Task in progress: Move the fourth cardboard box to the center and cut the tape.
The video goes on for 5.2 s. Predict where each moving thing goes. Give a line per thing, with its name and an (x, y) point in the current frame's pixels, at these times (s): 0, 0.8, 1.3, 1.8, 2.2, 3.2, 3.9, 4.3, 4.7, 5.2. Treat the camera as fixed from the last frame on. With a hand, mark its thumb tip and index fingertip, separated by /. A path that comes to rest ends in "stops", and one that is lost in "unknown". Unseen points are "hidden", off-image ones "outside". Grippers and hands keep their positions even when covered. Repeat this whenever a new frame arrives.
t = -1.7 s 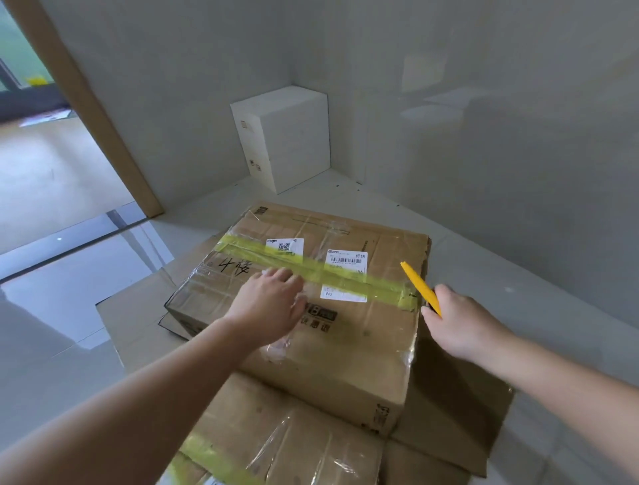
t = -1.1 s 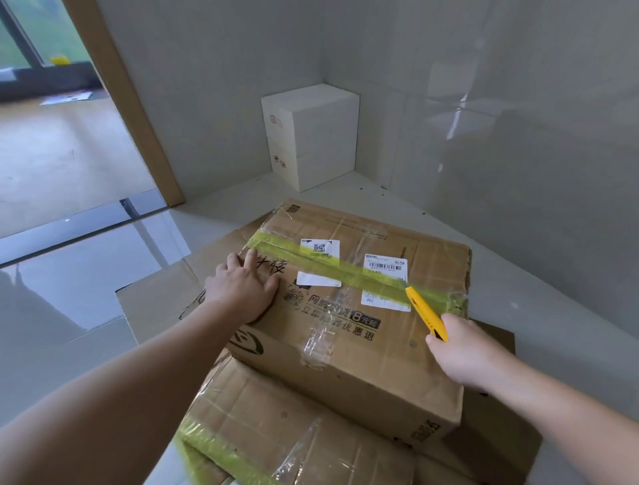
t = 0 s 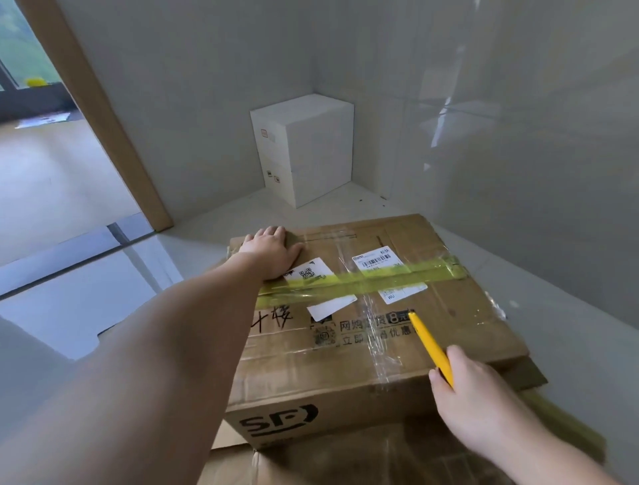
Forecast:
brown cardboard box with yellow tape and white labels: (364, 315) (349, 321) (350, 324) (391, 312) (445, 313) (457, 312) (464, 315) stops
yellow utility knife: (435, 352) (439, 286) (429, 354) (496, 306) (563, 317) (582, 419) (564, 408) (558, 418) (552, 417) (527, 417)
left hand: (301, 242)/(282, 229) (278, 292)/(243, 274) (265, 300)/(233, 285) (341, 372)/(297, 313) (368, 318)/(329, 313) (438, 367)/(414, 354) (429, 362)/(414, 364) (437, 359)/(420, 368) (433, 362)/(420, 369) (432, 362)/(420, 369)
right hand: (428, 361)/(446, 378) (429, 287)/(436, 294) (409, 354)/(421, 376) (476, 307)/(483, 314) (543, 313)/(552, 326) (587, 398)/(567, 405) (572, 386)/(550, 387) (565, 393)/(543, 396) (559, 393)/(534, 396) (528, 392)/(508, 396)

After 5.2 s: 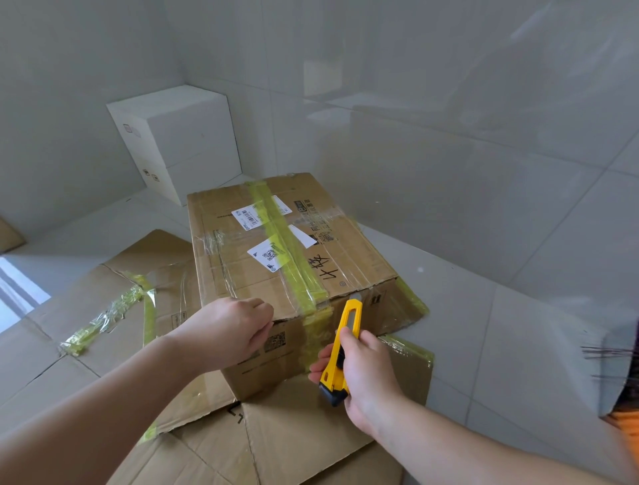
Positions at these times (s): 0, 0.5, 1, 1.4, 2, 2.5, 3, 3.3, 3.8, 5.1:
brown cardboard box with yellow tape and white labels: (292, 278) (290, 279) (289, 278) (288, 278) (290, 276) (293, 282) (311, 333) (315, 329) (315, 328) (301, 303)
yellow utility knife: (342, 348) (328, 365) (317, 373) (314, 375) (302, 391) (357, 337) (343, 286) (334, 270) (332, 267) (271, 235)
left hand: (266, 323)/(252, 331) (266, 323)/(251, 332) (265, 325)/(251, 334) (260, 326)/(247, 335) (265, 321)/(253, 326) (267, 337)/(262, 344) (331, 455)/(301, 445) (284, 324)/(267, 335) (270, 259)/(262, 249) (247, 220)/(250, 228)
right hand: (342, 328)/(330, 336) (325, 342)/(317, 354) (315, 347)/(305, 359) (310, 355)/(301, 368) (289, 369)/(280, 385) (350, 321)/(346, 343) (335, 272)/(330, 283) (326, 260)/(322, 266) (326, 260)/(326, 268) (279, 242)/(269, 215)

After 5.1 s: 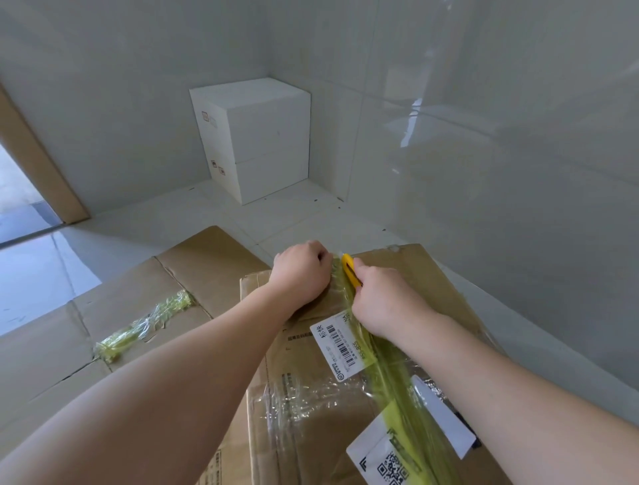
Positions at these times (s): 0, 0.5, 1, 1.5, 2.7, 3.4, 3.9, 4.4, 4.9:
brown cardboard box with yellow tape and white labels: (377, 375) (386, 385) (388, 393) (392, 396) (400, 430) (402, 439) (404, 444) (408, 457) (403, 462)
yellow utility knife: (353, 277) (361, 294) (370, 310) (378, 335) (401, 394) (411, 420) (431, 464) (439, 478) outside
left hand: (325, 251)/(325, 260) (332, 248)/(328, 258) (331, 247)/(326, 257) (333, 249)/(327, 259) (328, 309)/(365, 311) (338, 335)/(381, 341) (339, 334)/(381, 340) (362, 382)/(398, 392) (362, 381)/(401, 393)
right hand: (364, 290)/(353, 250) (371, 316)/(362, 266) (386, 332)/(369, 279) (396, 362)/(377, 304) (425, 434)/(403, 354) (445, 458)/(413, 371) outside/(430, 434) outside/(437, 436) outside/(465, 477)

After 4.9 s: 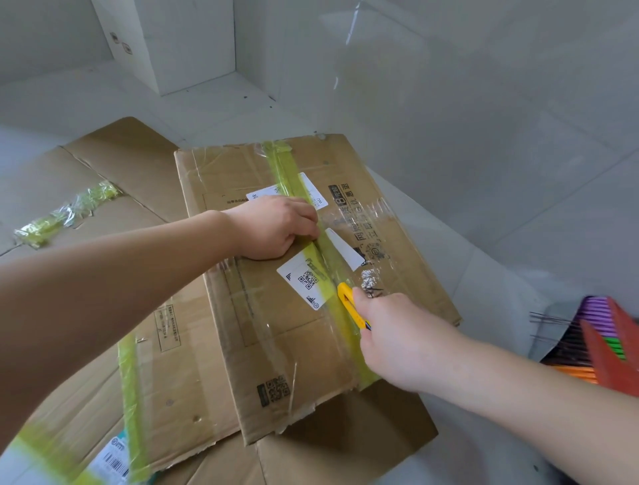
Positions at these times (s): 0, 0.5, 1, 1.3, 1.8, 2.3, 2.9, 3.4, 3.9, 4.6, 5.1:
yellow utility knife: (354, 310) (369, 344) (369, 342) (375, 356) (390, 386) (407, 413) (458, 384) (423, 322) (397, 300) (479, 230) (467, 236)
left hand: (287, 226)/(316, 234) (288, 228)/(315, 234) (320, 286)/(342, 300) (317, 284)/(344, 296) (325, 281)/(343, 297) (325, 280)/(343, 297) (336, 275)/(356, 286) (432, 311)/(422, 320) (410, 294)/(402, 299) (431, 210)/(422, 202) (457, 234)/(454, 226)
right hand: (371, 319)/(352, 269) (383, 355)/(364, 295) (383, 354)/(366, 294) (388, 369)/(371, 307) (403, 404)/(382, 334) (422, 435)/(395, 355) (440, 390)/(431, 341) (434, 328)/(431, 322) (444, 327)/(402, 275) (475, 245)/(478, 230) (466, 242)/(467, 236)

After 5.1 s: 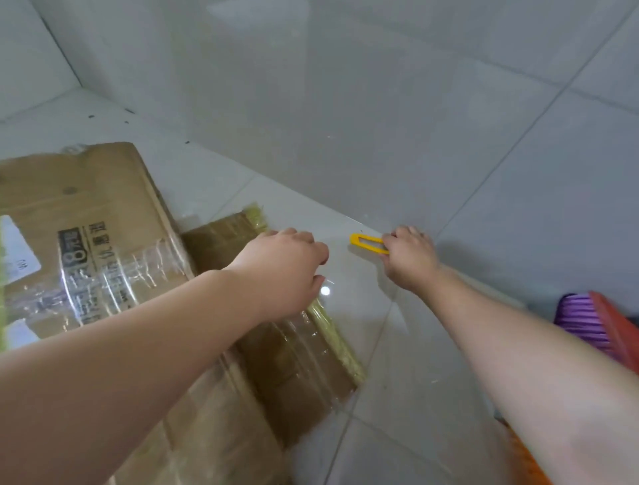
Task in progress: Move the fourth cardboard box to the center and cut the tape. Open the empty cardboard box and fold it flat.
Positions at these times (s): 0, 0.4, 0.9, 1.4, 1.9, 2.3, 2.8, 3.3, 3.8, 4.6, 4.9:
brown cardboard box with yellow tape and white labels: (90, 320) (90, 320) (90, 320) (72, 387) (44, 410) outside (27, 408) outside outside outside outside
yellow utility knife: (377, 246) (375, 254) (365, 268) (342, 299) stops
left hand: (328, 263)/(330, 248) (316, 258)/(324, 246) (285, 241)/(293, 237) outside outside outside outside outside outside outside outside
right hand: (384, 251)/(386, 243) (381, 258)/(388, 257) (346, 228)/(354, 220) outside/(29, 288) outside outside outside outside outside (2, 299)/(39, 218) outside

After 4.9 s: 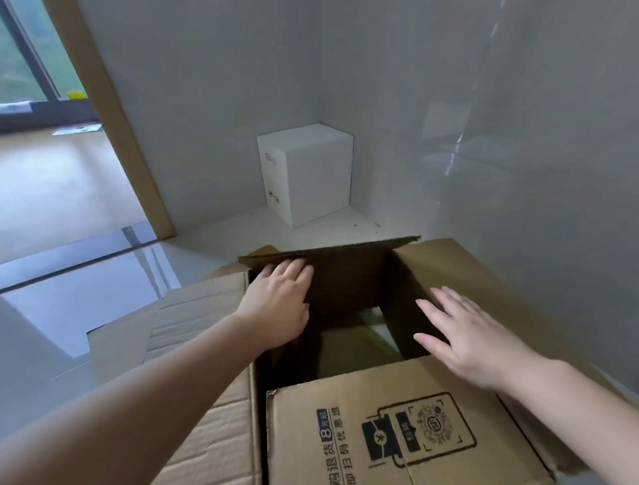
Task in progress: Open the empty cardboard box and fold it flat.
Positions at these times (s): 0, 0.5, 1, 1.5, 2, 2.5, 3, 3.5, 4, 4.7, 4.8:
brown cardboard box with yellow tape and white labels: (349, 365) (346, 361) (341, 359) (317, 386) (335, 396) (343, 397) (344, 391) (348, 370) (350, 355) (394, 323) (398, 329)
left hand: (310, 301)/(313, 259) (293, 279)/(284, 244) (296, 283)/(297, 246) (362, 302)/(370, 272) (346, 325)/(358, 300) outside/(444, 459) outside outside unknown
right hand: (418, 331)/(416, 290) (364, 323)/(371, 294) (340, 339)/(354, 357) (409, 440)/(408, 418) outside/(421, 483) (514, 426)/(556, 372) (534, 378)/(602, 362) (547, 321)/(566, 318) (548, 311)/(561, 294) outside outside/(637, 378)

